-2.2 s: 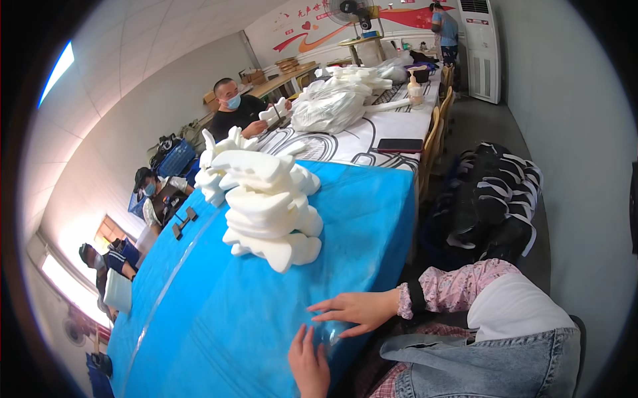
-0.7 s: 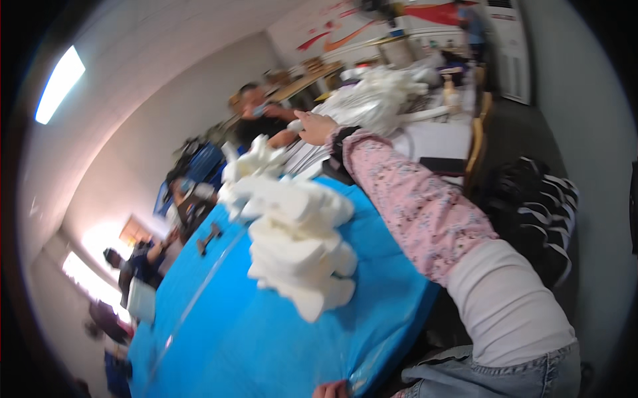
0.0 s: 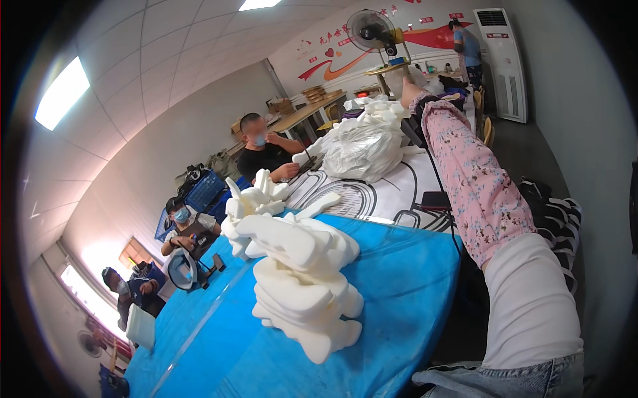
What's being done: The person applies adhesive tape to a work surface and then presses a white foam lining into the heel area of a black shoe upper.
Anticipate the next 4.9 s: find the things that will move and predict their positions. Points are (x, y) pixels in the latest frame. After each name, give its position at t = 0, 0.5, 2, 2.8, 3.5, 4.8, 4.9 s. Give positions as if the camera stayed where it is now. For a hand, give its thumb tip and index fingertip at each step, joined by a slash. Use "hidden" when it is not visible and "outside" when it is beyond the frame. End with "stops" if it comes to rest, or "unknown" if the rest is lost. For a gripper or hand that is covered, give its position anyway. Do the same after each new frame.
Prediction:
right hand: (405, 98)/(406, 75) (345, 199)/(334, 205) (358, 397)/outside (426, 108)/(428, 88) (404, 93)/(403, 80) (410, 101)/(406, 89) (407, 105)/(402, 94)

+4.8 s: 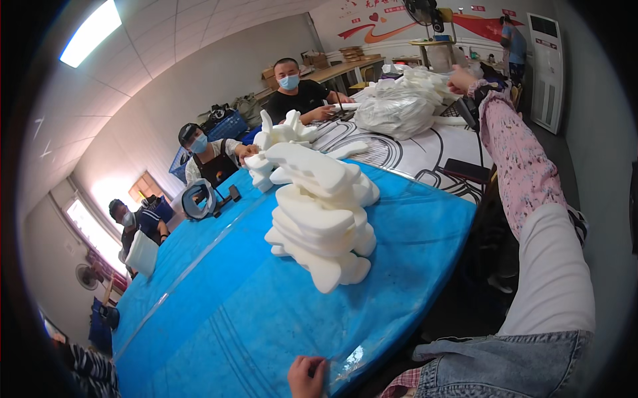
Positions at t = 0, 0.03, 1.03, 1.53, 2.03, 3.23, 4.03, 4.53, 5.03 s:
left hand: (326, 363)/(323, 361) (326, 364)/(323, 361) (305, 352)/(299, 345) (313, 354)/(308, 348) (311, 361)/(308, 358) (344, 374)/(332, 348) (338, 389)/(326, 370) (330, 377)/(321, 362) (350, 372)/(333, 352)
right hand: (447, 77)/(444, 66) (443, 80)/(440, 70) (355, 364)/(331, 356) (352, 363)/(346, 358) (351, 351)/(336, 341) (437, 87)/(445, 71) (426, 75)/(427, 61) (409, 292)/(403, 281) (363, 369)/(343, 344)

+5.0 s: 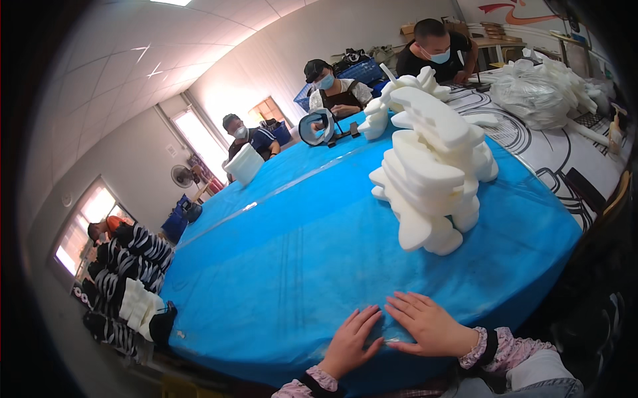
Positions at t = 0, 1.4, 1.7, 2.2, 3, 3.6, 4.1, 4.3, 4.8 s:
left hand: (382, 339)/(380, 312) (367, 326)/(364, 316) (334, 322)/(343, 310) (331, 324)/(333, 322) (319, 263)/(324, 263) (366, 330)/(365, 322) (365, 330)/(360, 327) (365, 344)/(361, 329) (355, 355)/(351, 338)
right hand: (394, 343)/(393, 308) (413, 309)/(403, 297) (413, 304)/(409, 299) (414, 302)/(415, 300) (368, 244)/(373, 247) (484, 84)/(475, 93) (481, 95)/(486, 101) (491, 113)/(498, 107) (500, 125)/(500, 113)

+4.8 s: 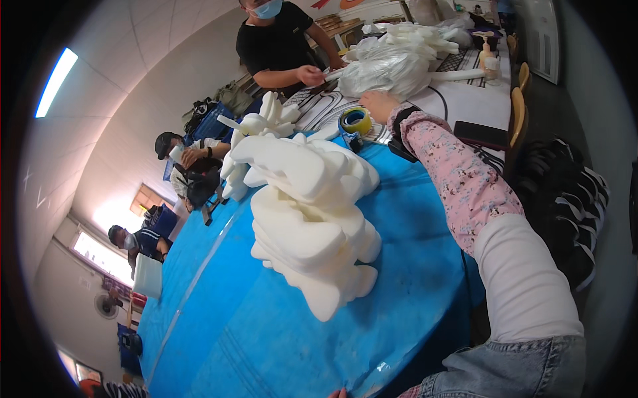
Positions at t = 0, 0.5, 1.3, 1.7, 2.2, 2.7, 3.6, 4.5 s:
blue tape dispenser with yellowish tape roll: (355, 125) (366, 122) (355, 351) (326, 366) outside (365, 381) (378, 376) (339, 394)
left hand: outside/(341, 393) outside (380, 369)/(335, 365) outside/(343, 392) outside outside outside outside
right hand: (364, 116)/(360, 103) (344, 141)/(355, 131) (403, 369)/(359, 319) (384, 390)/(350, 378) outside (410, 392)/(383, 384) (387, 372)/(403, 337) outside/(356, 368)

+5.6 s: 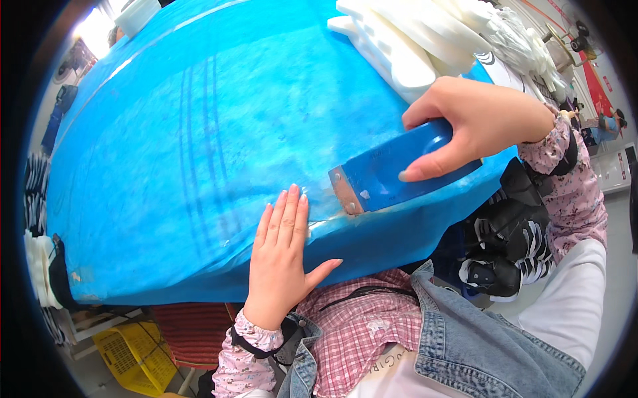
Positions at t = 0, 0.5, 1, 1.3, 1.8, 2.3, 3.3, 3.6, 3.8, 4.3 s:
blue tape dispenser with yellowish tape roll: (401, 169) (448, 156) (476, 142) (491, 144) (478, 143) (468, 134) hidden hidden hidden (544, 99)
left hand: (334, 260)/(303, 194) (321, 262)/(297, 198) (308, 264)/(287, 202) (308, 270)/(284, 207) (305, 267)/(289, 202) (435, 211)/(428, 154) (449, 205)/(439, 151) (452, 206)/(443, 149) (450, 211)/(443, 159) (440, 204)/(435, 149)
right hand: (414, 175)/(440, 148) (470, 158)/(481, 140) (495, 146)/(498, 131) (508, 146)/(515, 134) (483, 147)/(491, 134) (458, 142)/(476, 118) (387, 55)/(387, 39) (395, 90)/(395, 77) (405, 125)/(405, 114) (540, 134)/(566, 130)

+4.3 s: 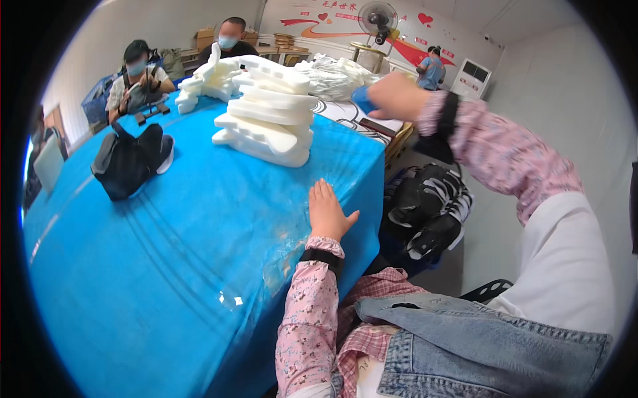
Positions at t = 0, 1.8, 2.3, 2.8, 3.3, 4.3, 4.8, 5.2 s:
blue tape dispenser with yellowish tape roll: (363, 99) (410, 172) (405, 177) (406, 177) (405, 176) (399, 181) (402, 184) (390, 190)
left hand: (354, 213)/(325, 183) (261, 270)/(244, 243) (306, 245)/(308, 218) (305, 219)/(282, 202) (291, 243)/(254, 225) (268, 227)/(246, 201) (313, 255)/(311, 228) (301, 257)/(289, 261)
right hand: (373, 117)/(385, 102) (430, 165)/(423, 183) (425, 170)/(415, 187) (426, 172)/(416, 187) (424, 170)/(416, 187) (418, 178)/(409, 189) (419, 179)/(412, 195) (409, 179)/(403, 197)

